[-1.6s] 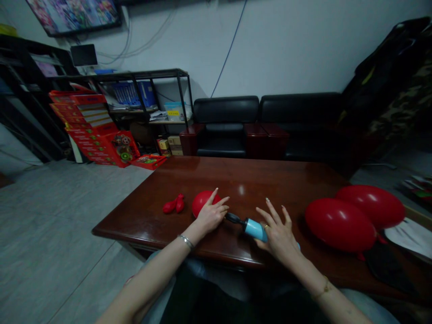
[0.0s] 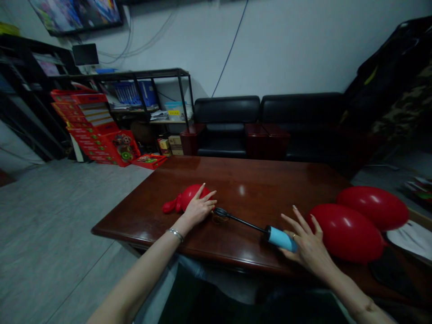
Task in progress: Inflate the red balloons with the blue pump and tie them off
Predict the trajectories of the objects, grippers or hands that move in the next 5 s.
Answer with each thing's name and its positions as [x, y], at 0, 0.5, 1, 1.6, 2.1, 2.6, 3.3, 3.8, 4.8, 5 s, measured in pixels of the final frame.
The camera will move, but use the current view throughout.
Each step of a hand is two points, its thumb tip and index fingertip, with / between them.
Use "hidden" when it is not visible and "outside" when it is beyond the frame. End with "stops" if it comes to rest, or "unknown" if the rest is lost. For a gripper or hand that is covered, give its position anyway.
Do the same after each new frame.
red balloon: [194, 197] [208, 199] [200, 192] [214, 189] [212, 185] [211, 184] [216, 192] [232, 172] [222, 178] [222, 179]
blue hand pump: [282, 239] [262, 232] [281, 230] [265, 226] [265, 227] [262, 235] [255, 236] [258, 231] [254, 231] [253, 230]
left hand: [212, 207]/[215, 207] [231, 212]/[231, 213] [221, 200]/[221, 202] [231, 200]/[232, 201] [233, 195]/[237, 198] [226, 195]/[231, 198] [238, 206]/[246, 211] [242, 202]/[245, 192] [240, 190]/[243, 189] [237, 190]/[240, 193]
right hand: [282, 242]/[283, 235] [261, 235]/[264, 229] [280, 232]/[281, 226] [264, 229]/[267, 222] [264, 230]/[268, 226] [261, 240]/[266, 235] [250, 237]/[255, 237] [252, 229]/[258, 231] [250, 230]/[254, 229] [249, 229]/[253, 228]

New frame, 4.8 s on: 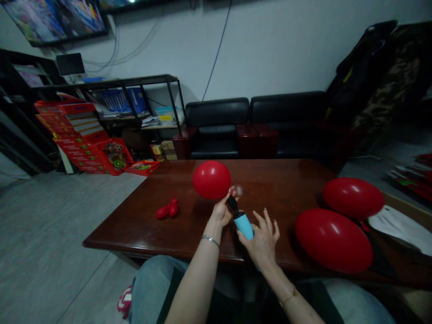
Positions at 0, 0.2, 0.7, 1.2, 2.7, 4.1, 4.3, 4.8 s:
red balloon: [212, 180] [212, 181] [202, 191] [203, 187] [202, 195] [197, 198] [198, 194] [193, 193]
blue hand pump: [246, 229] [244, 228] [248, 251] [240, 239] [245, 237] [258, 267] [249, 249] [253, 260]
left hand: [230, 191]/[233, 189] [227, 190]/[230, 193] [217, 192]/[222, 197] [220, 192]/[224, 198] [219, 197]/[224, 204] [215, 199]/[216, 205] [219, 198]/[220, 205] [215, 195]/[214, 203]
right hand: [241, 229]/[246, 227] [240, 227]/[244, 226] [243, 251]/[248, 251] [231, 240]/[240, 237] [245, 245]/[252, 242] [257, 277]/[263, 270] [247, 256]/[255, 254] [253, 271]/[259, 264]

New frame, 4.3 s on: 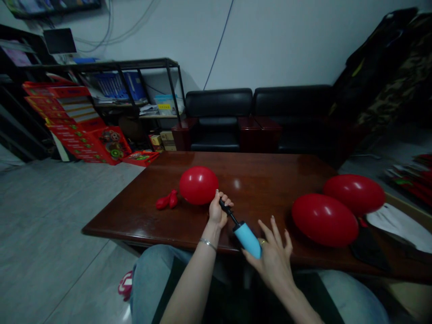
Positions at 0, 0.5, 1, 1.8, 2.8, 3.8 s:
red balloon: [199, 185] [193, 184] [204, 184] [208, 185] [205, 187] [204, 174]
blue hand pump: [248, 241] [252, 252] [243, 232] [248, 236] [248, 237] [244, 229]
left hand: [220, 190]/[221, 198] [216, 187]/[214, 195] [225, 188]/[223, 198] [231, 193]/[230, 202] [230, 195]/[228, 201] [231, 182]/[230, 192]
right hand: [247, 248]/[254, 245] [251, 261]/[257, 255] [240, 237]/[247, 237] [245, 241]/[252, 240] [246, 243]/[253, 239] [240, 230]/[248, 227]

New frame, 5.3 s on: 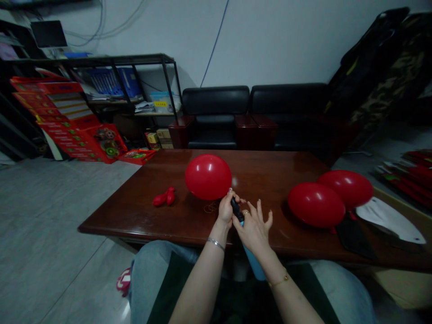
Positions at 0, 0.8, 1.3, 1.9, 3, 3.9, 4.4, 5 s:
red balloon: [209, 177] [204, 183] [203, 184] [201, 188] [201, 188] [202, 187] [187, 182] [192, 185]
blue hand pump: [248, 244] [248, 246] [245, 248] [247, 251] [247, 252] [247, 253] [250, 252] [245, 225]
left hand: [233, 190]/[234, 198] [228, 191]/[230, 199] [228, 192]/[229, 198] [227, 193]/[229, 199] [225, 193]/[228, 200] [224, 190]/[228, 196] [212, 185]/[216, 193] [214, 191]/[218, 199]
right hand: [234, 215]/[240, 214] [232, 220]/[238, 216] [233, 221]/[235, 216] [233, 225]/[235, 220] [233, 228]/[236, 219] [237, 229]/[239, 224] [239, 226]/[242, 223] [238, 208]/[243, 203]

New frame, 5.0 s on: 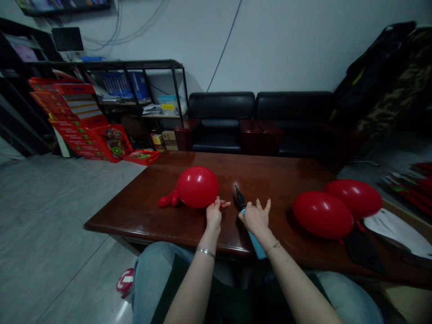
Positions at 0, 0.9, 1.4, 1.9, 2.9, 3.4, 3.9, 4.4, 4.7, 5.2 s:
red balloon: [198, 187] [203, 188] [209, 185] [244, 186] [264, 207] [266, 208] [270, 208] [270, 208] [269, 202] [269, 201]
blue hand pump: [251, 229] [251, 212] [252, 213] [245, 193] stops
left hand: [220, 195]/[223, 202] [223, 200]/[225, 208] [225, 203]/[227, 210] [227, 203]/[226, 205] [235, 225]/[237, 221] [233, 214]/[227, 225] [246, 220]/[249, 207] [240, 212]/[247, 210] [236, 213]/[241, 213] [243, 213]/[246, 219]
right hand: [243, 212]/[248, 207] [244, 200]/[249, 194] [244, 201]/[250, 187] [227, 213]/[213, 200] [236, 222]/[239, 223] [242, 220]/[241, 219] [252, 212]/[248, 212] [250, 214]/[244, 210] [246, 214]/[243, 209] [246, 213]/[244, 209]

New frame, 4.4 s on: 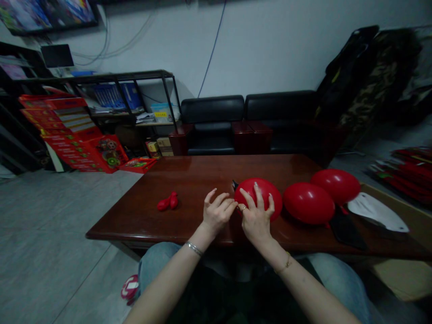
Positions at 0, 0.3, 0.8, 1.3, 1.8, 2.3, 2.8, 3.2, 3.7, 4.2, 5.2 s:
yellow rubber band: [211, 209] [211, 209] [211, 209] [211, 209] [211, 209] [211, 209] [211, 209] [211, 209] [211, 209] [214, 207] [221, 207]
left hand: [232, 206]/[239, 204] [229, 207]/[234, 207] [235, 206]/[239, 211] [236, 212]/[241, 204] [234, 217]/[235, 216] [234, 213]/[237, 217] [237, 217]/[236, 216] [215, 212]/[213, 205] [210, 210]/[210, 206] [217, 210]/[215, 210] [221, 205]/[224, 202]
right hand: [242, 206]/[236, 204] [239, 207]/[235, 203] [238, 207]/[236, 203] [242, 208]/[237, 203] [241, 217]/[239, 214] [240, 217]/[236, 211] [243, 219]/[237, 215] [245, 219]/[240, 216] stops

